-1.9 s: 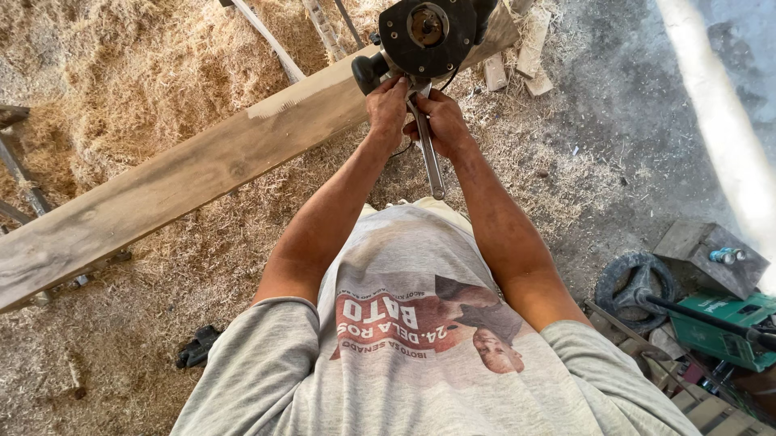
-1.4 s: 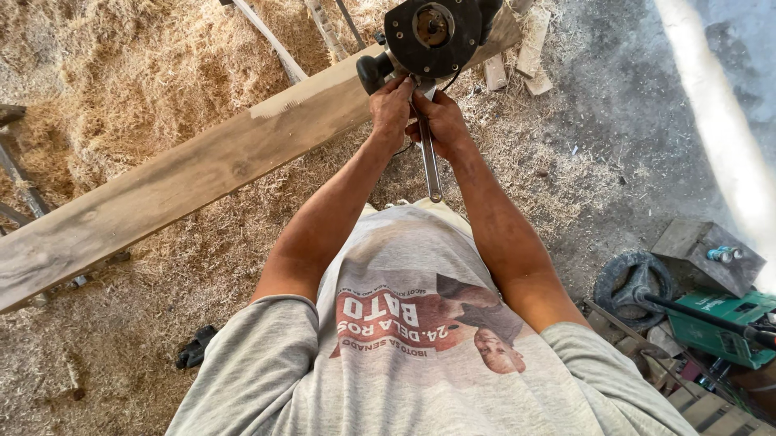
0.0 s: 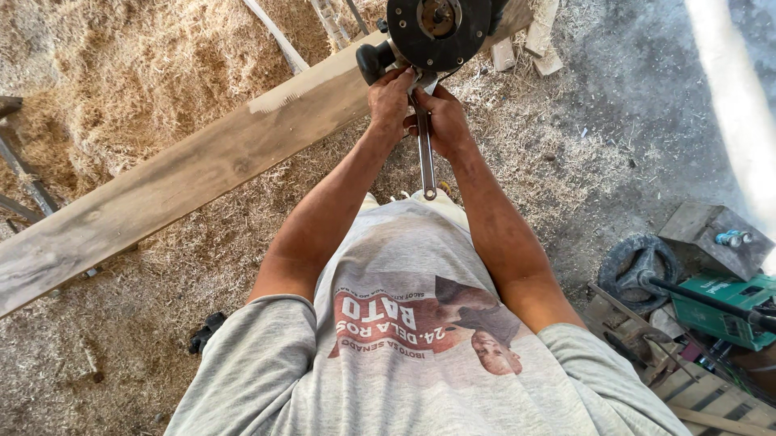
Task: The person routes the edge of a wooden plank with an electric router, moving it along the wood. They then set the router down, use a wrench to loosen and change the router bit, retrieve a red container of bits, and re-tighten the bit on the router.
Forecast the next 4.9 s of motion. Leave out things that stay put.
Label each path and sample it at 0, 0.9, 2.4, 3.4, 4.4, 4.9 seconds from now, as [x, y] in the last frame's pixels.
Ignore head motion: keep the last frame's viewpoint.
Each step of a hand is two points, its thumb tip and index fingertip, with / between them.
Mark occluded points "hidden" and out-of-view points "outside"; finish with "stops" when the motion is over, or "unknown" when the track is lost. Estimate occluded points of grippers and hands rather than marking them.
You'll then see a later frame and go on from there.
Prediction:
silver adjustable wrench: [424, 136] [430, 134] [432, 132] [439, 140] stops
left hand: [410, 65]/[413, 62] [410, 68]/[416, 68] [413, 66]/[418, 74] [414, 65]/[419, 62] [426, 64]/[423, 55] [414, 65]/[419, 66]
right hand: [421, 86]/[414, 88] [417, 86]/[420, 88] [417, 89]/[422, 92] [433, 108]/[434, 102] [434, 117]/[440, 106] [436, 118]/[441, 113]

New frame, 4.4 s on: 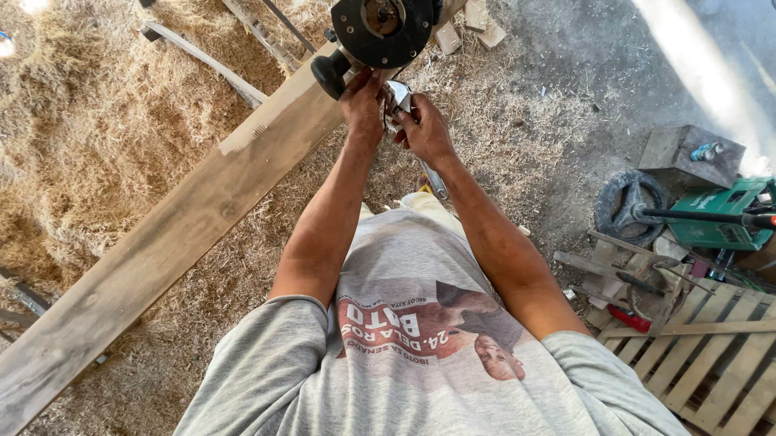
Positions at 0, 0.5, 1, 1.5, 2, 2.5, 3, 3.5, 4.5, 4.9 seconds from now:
left hand: [380, 65]/[374, 57] [369, 69]/[373, 69] [371, 71]/[374, 68] [360, 67]/[363, 67] [356, 68]/[361, 69] [356, 65]/[365, 69] [359, 64]/[365, 70] [359, 66]/[366, 69] stops
right hand: [401, 113]/[403, 102] [403, 114]/[406, 108] [400, 106]/[402, 98] [391, 101]/[383, 105] [389, 98]/[378, 102] [386, 85]/[383, 101] [389, 96]/[378, 96] [384, 95]/[377, 85] [383, 95]/[386, 80] [382, 96]/[381, 90]

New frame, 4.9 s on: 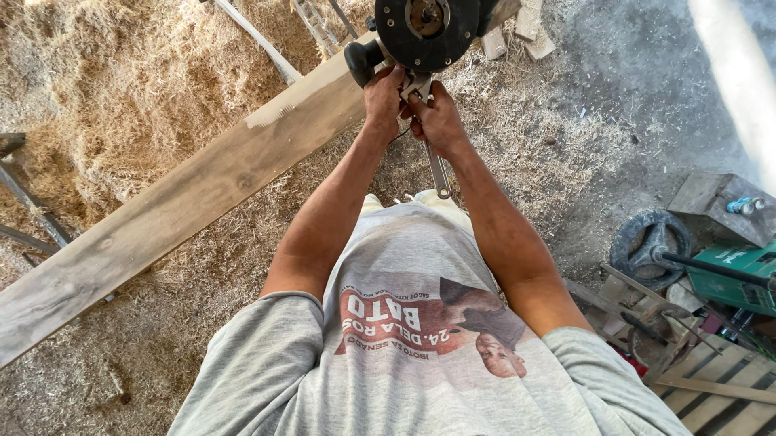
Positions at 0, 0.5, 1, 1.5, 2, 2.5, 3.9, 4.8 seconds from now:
right hand: [412, 94]/[413, 89] [411, 82]/[408, 94] [413, 88]/[408, 86] [412, 88]/[414, 85] [415, 85]/[425, 66] [419, 91]/[415, 97] [412, 86]/[405, 96] [403, 82]/[400, 95]

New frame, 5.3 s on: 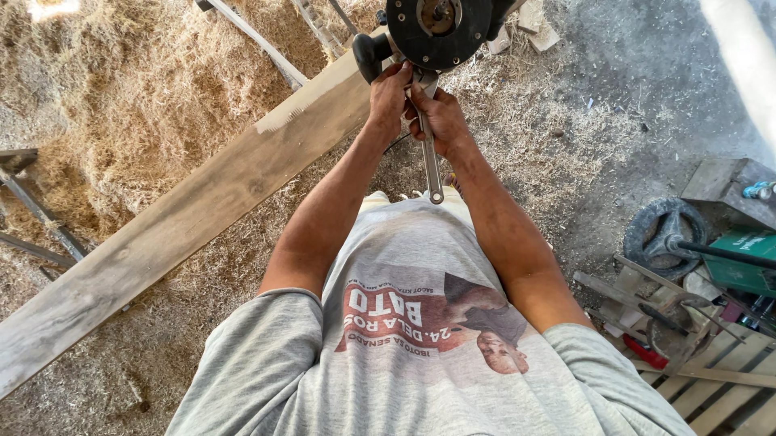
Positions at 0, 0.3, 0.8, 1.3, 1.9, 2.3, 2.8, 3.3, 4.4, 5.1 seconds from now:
silver adjustable wrench: [428, 139] [428, 141] [434, 137] [433, 133] [437, 125] [441, 123] [441, 122] [444, 119] [400, 193] [434, 408]
left hand: [408, 58]/[417, 59] [406, 60]/[411, 60] [409, 61]/[415, 59] [406, 59]/[416, 60] [441, 44]/outside [450, 35]/outside [452, 33]/outside [452, 26]/outside [365, 175]/[368, 183] [411, 416]/[411, 404]
right hand: [415, 79]/[407, 95] [420, 84]/[411, 90] [409, 88]/[407, 83] [413, 89]/[424, 76] [415, 88]/[430, 70] [420, 87]/[432, 83] [425, 87]/[439, 82] [419, 80]/[432, 74] [382, 197]/[370, 198] [426, 427]/[419, 430]

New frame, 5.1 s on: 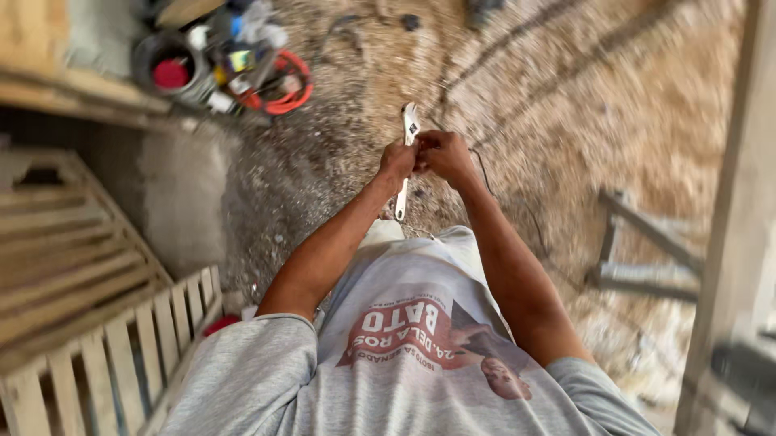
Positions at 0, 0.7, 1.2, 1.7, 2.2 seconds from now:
silver adjustable wrench: [406, 161] [263, 123] [191, 83] [193, 80] hidden
left hand: [421, 136]/[428, 144] [266, 114]/[269, 113] [189, 64]/[190, 76] [195, 71]/[193, 75] [258, 56]/[265, 64]
right hand: [421, 148]/[416, 137] [240, 112]/[249, 115] [157, 52]/[162, 57] [175, 64]/[183, 70] [231, 44]/[238, 49]

